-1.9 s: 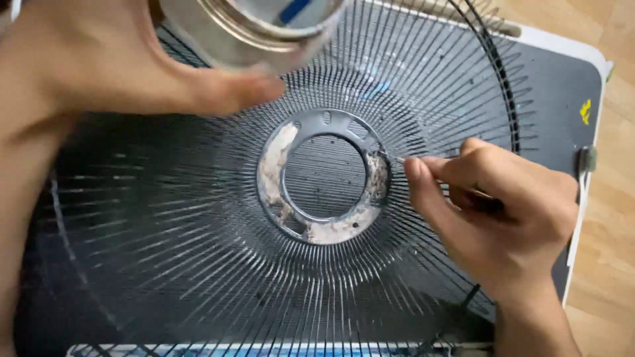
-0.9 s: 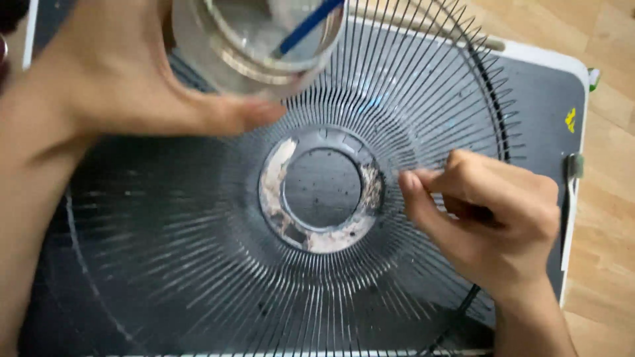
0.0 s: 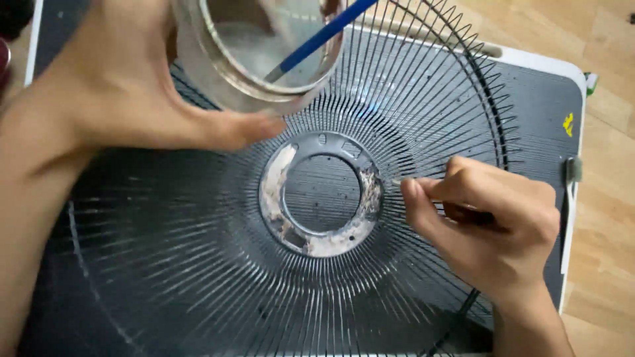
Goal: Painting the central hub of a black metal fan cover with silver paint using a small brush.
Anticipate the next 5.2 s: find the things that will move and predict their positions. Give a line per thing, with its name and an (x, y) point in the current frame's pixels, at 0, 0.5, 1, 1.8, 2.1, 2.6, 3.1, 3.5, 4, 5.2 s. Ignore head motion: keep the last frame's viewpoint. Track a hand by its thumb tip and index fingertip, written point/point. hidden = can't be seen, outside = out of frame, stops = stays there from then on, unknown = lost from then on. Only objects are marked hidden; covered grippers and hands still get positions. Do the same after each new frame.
glass jar with blue paintbrush: (260, 52) (267, 49) (268, 45) (265, 47) (264, 48) (266, 46) (263, 47) (271, 48) (275, 41) (273, 48)
right hand: (407, 178)/(447, 223) (404, 176)/(435, 212) (412, 184)/(447, 224) (414, 187)/(448, 225) (415, 190)/(450, 230) (409, 184)/(443, 226) (409, 182)/(453, 232) (412, 177)/(445, 231) (410, 181)/(450, 236) (409, 183)/(443, 233)

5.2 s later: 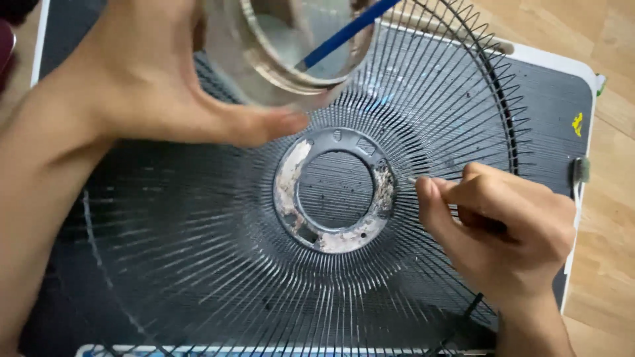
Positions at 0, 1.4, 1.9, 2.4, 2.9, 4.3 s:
glass jar with blue paintbrush: (290, 50) (285, 49) outside outside outside (308, 4)
thin metal scraping tool: (425, 182) (427, 199) (529, 174) (524, 219) (510, 218) hidden
white toothbrush: (578, 204) (578, 204) (578, 204) (578, 204) (564, 208) (469, 182)
left hand: (285, 139)/(286, 15) (280, 139)/(285, 8) (280, 127)/outside (285, 128)/outside (280, 124)/outside (306, 135)/outside
right hand: (420, 183)/(454, 233) (426, 203)/(454, 238) (559, 185)/(565, 193) (527, 235)/(533, 217) (549, 211)/(577, 202) (415, 239)/(418, 227)

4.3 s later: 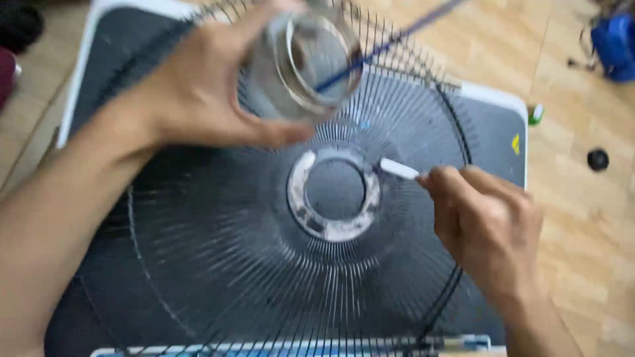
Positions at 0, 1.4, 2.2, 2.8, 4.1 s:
glass jar with blue paintbrush: (303, 67) (303, 68) (302, 70) (300, 81) (303, 74)
white toothbrush: (422, 178) (413, 160) (389, 245) (417, 211) (418, 234)
left hand: (304, 151)/(319, 42) (308, 147)/(322, 34) (308, 149)/(320, 29) (305, 152)/(306, 55) (303, 148)/(313, 45)
right hand: (393, 230)/(393, 219) (436, 151)/(423, 164) (442, 204)/(435, 205) (436, 200)/(439, 211) (423, 220)/(443, 242)

